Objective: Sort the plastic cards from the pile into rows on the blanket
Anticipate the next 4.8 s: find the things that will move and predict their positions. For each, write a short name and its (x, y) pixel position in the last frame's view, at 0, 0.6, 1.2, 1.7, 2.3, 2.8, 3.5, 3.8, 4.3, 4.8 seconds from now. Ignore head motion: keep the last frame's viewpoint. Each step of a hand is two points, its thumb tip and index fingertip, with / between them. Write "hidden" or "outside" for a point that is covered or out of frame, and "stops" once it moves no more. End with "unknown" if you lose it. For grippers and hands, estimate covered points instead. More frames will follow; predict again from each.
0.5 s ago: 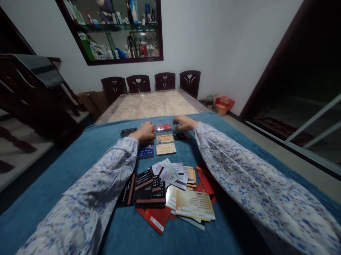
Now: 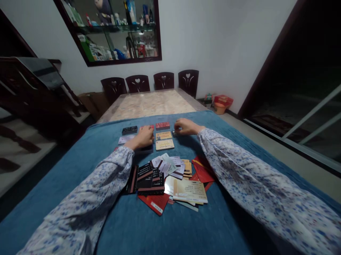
lavender plastic card: (166, 165) (166, 165) (166, 165) (170, 165) (178, 164) (184, 163) (179, 159) (179, 158) (177, 154) (179, 157)
left hand: (152, 137)/(153, 135) (154, 153)/(156, 148) (153, 158)/(157, 155) (165, 164)/(167, 165) (178, 173)/(178, 165) (178, 168)/(179, 168) (167, 156)/(174, 157) (166, 155)/(172, 154) (166, 155)/(170, 156) (168, 152)/(172, 150)
right hand: (179, 131)/(176, 132) (171, 148)/(169, 150) (167, 170)/(160, 169) (177, 170)/(172, 166) (185, 171)/(177, 164) (191, 161)/(187, 160) (186, 154)/(183, 154) (185, 157)/(184, 157) (183, 150)/(182, 150) (178, 149)/(176, 149)

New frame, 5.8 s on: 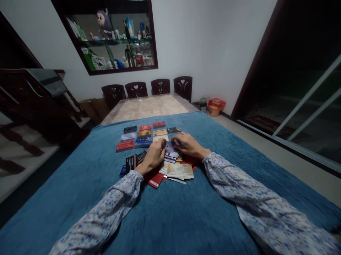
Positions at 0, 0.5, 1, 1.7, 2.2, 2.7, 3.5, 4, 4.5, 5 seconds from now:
lavender plastic card: (170, 145) (172, 146) (172, 145) (171, 144) (163, 143) (148, 144) (129, 140) stops
left hand: (163, 149)/(166, 143) (163, 152)/(167, 143) (163, 153)/(167, 147) (163, 151)/(164, 143) (154, 150)/(157, 142) (140, 151)/(143, 144) (122, 147)/(126, 141) (121, 143)/(123, 139) (123, 144)/(125, 140) (123, 144)/(125, 142)
right hand: (175, 146)/(171, 142) (181, 150)/(174, 142) (180, 150)/(175, 142) (178, 149)/(174, 141) (170, 148)/(167, 140) (157, 148)/(156, 143) (138, 143)/(139, 140) (136, 139)/(135, 137) (137, 140)/(137, 137) (137, 141)/(138, 138)

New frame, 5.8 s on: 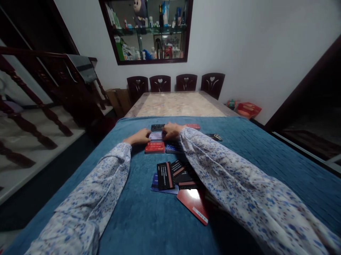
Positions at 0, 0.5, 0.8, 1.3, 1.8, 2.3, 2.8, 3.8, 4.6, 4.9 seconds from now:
black plastic card with white text: (165, 176) (165, 176) (165, 176) (165, 176) (165, 176) (163, 177) (159, 180) (154, 183) (152, 171) (152, 170)
left hand: (149, 141)/(151, 138) (148, 140)/(150, 137) (145, 139)/(149, 133) (145, 148)/(149, 142) (157, 167)/(160, 161) (171, 185)/(164, 174) (158, 190)/(157, 184) (145, 182)/(150, 182) (140, 173)/(147, 165) (142, 177)/(149, 164)
right hand: (164, 140)/(164, 137) (164, 140)/(165, 136) (167, 135)/(164, 131) (169, 139)/(166, 141) (168, 159)/(161, 161) (170, 169)/(163, 168) (171, 175)/(166, 174) (161, 173)/(160, 174) (163, 167)/(156, 161) (163, 169)/(155, 160)

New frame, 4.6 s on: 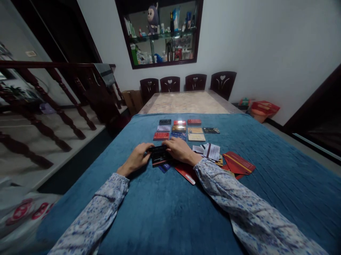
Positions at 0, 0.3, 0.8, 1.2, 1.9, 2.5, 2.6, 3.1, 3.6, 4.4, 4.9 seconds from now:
black plastic card with white text: (158, 151) (158, 151) (158, 150) (158, 150) (158, 150) (159, 151) (159, 151) (159, 144) (161, 135) (164, 124) (165, 121)
left hand: (149, 153)/(155, 148) (151, 156)/(156, 147) (151, 156)/(155, 146) (150, 157)/(154, 145) (150, 157)/(154, 145) (150, 156)/(155, 148) (150, 156)/(155, 148) (151, 149)/(156, 142) (153, 140)/(156, 134) (157, 129)/(160, 124) (158, 125)/(161, 121)
right hand: (167, 150)/(162, 145) (167, 152)/(161, 145) (167, 154)/(162, 144) (168, 154)/(163, 143) (168, 154)/(164, 145) (166, 156)/(166, 148) (166, 156)/(167, 148) (167, 149)/(168, 144) (167, 140)/(168, 135) (170, 129)/(170, 125) (171, 124)/(170, 121)

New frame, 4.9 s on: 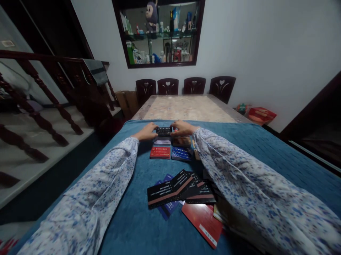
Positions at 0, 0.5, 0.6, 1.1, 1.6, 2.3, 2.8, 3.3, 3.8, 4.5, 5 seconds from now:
left hand: (156, 135)/(159, 130) (158, 133)/(160, 129) (158, 133)/(160, 130) (158, 134)/(160, 134) (157, 135)/(160, 133) (157, 136)/(160, 131) (156, 135)/(160, 131) (156, 134)/(160, 129) (158, 132)/(160, 132) (163, 141)/(164, 145) (178, 153)/(182, 157)
right hand: (171, 135)/(170, 130) (171, 133)/(171, 130) (171, 133)/(171, 131) (171, 134)/(171, 131) (171, 135)/(170, 132) (171, 135)/(170, 131) (171, 135)/(170, 130) (172, 135)/(170, 129) (172, 129)/(171, 130) (184, 136)/(182, 138) (200, 147)/(199, 151)

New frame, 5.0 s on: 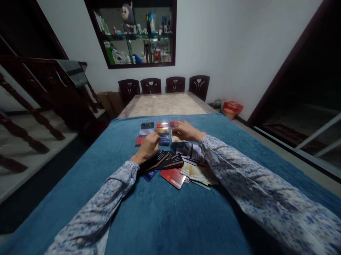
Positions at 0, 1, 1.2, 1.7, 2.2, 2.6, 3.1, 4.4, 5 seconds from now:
left hand: (158, 140)/(161, 143) (185, 157)/(192, 152) (185, 159)/(192, 155) (187, 162)/(199, 157) (188, 155)/(190, 155) (187, 157)/(189, 156) (187, 157)/(187, 160) (182, 147)/(189, 143) (181, 149)/(187, 144)
right hand: (174, 134)/(174, 137) (196, 147)/(195, 148) (197, 147)/(195, 149) (197, 150)/(188, 149) (199, 154)/(195, 151) (200, 157)/(197, 155) (200, 157)/(197, 154) (202, 146)/(197, 144) (200, 149)/(195, 143)

